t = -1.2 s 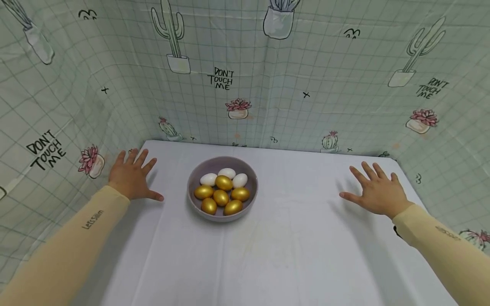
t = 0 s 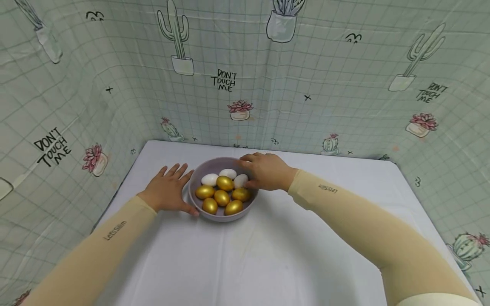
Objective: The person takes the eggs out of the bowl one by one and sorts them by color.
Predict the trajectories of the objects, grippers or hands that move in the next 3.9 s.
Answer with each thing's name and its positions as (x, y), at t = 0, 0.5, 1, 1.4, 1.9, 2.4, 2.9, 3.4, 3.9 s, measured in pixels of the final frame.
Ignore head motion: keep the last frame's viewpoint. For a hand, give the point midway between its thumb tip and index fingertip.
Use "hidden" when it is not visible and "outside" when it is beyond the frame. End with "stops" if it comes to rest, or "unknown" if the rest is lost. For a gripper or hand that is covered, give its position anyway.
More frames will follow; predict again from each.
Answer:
golden egg: (225, 183) (225, 183) (223, 184) (223, 184) (225, 180) (251, 164) (285, 166) (280, 175) (279, 175)
right hand: (241, 175) (226, 183) (223, 186) (224, 184) (225, 182) (251, 167) (284, 169) (280, 177) (278, 175)

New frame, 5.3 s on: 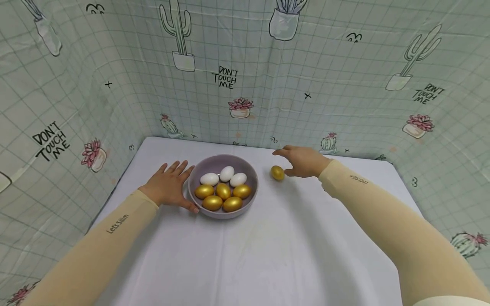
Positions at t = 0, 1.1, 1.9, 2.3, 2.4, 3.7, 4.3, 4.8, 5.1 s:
golden egg: (224, 191) (224, 191) (222, 192) (221, 191) (221, 191) (227, 178) (268, 163) (299, 167) (298, 169)
right hand: (280, 164) (223, 188) (223, 191) (222, 191) (222, 191) (228, 180) (269, 166) (298, 168) (296, 170)

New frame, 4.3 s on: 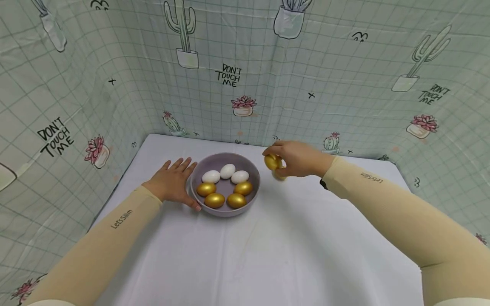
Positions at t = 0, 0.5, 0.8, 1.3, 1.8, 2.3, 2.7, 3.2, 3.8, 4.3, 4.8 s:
golden egg: (271, 162) (301, 166) (300, 168) (294, 171) stops
right hand: (271, 165) (300, 167) (299, 169) (293, 171) (292, 171) (295, 170) (299, 163) (284, 162) (259, 176) (238, 186) (236, 193)

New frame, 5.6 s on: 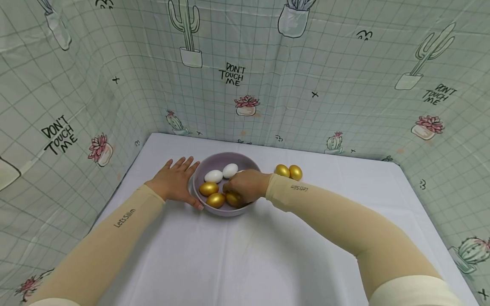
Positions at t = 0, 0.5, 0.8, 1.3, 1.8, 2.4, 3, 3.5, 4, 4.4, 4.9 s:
golden egg: (234, 198) (233, 197) (231, 190) (251, 174) (287, 165) (313, 167) (312, 170) (308, 171) stops
right hand: (234, 197) (232, 196) (233, 189) (254, 176) (288, 168) (312, 169) (311, 171) (307, 171) (305, 172) (307, 172) (314, 167)

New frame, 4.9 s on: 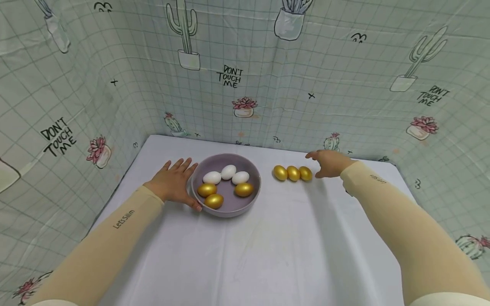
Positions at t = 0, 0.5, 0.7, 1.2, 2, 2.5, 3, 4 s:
golden egg: (243, 190) (243, 190) (243, 190) (243, 190) (242, 190) (238, 194) (232, 196) (230, 196)
right hand: (311, 167) (297, 158) (286, 161) (260, 173) (239, 186) (236, 190) (232, 193) (229, 195)

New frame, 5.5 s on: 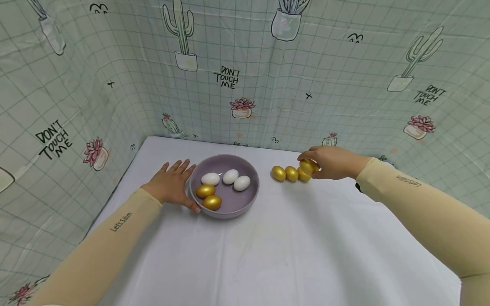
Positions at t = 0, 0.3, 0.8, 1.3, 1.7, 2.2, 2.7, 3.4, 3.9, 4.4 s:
golden egg: (307, 166) (317, 167) (320, 169) (318, 172) stops
right hand: (307, 170) (316, 169) (318, 170) (316, 173) (313, 174) (313, 174) (319, 169) (286, 166) (249, 179) (217, 202)

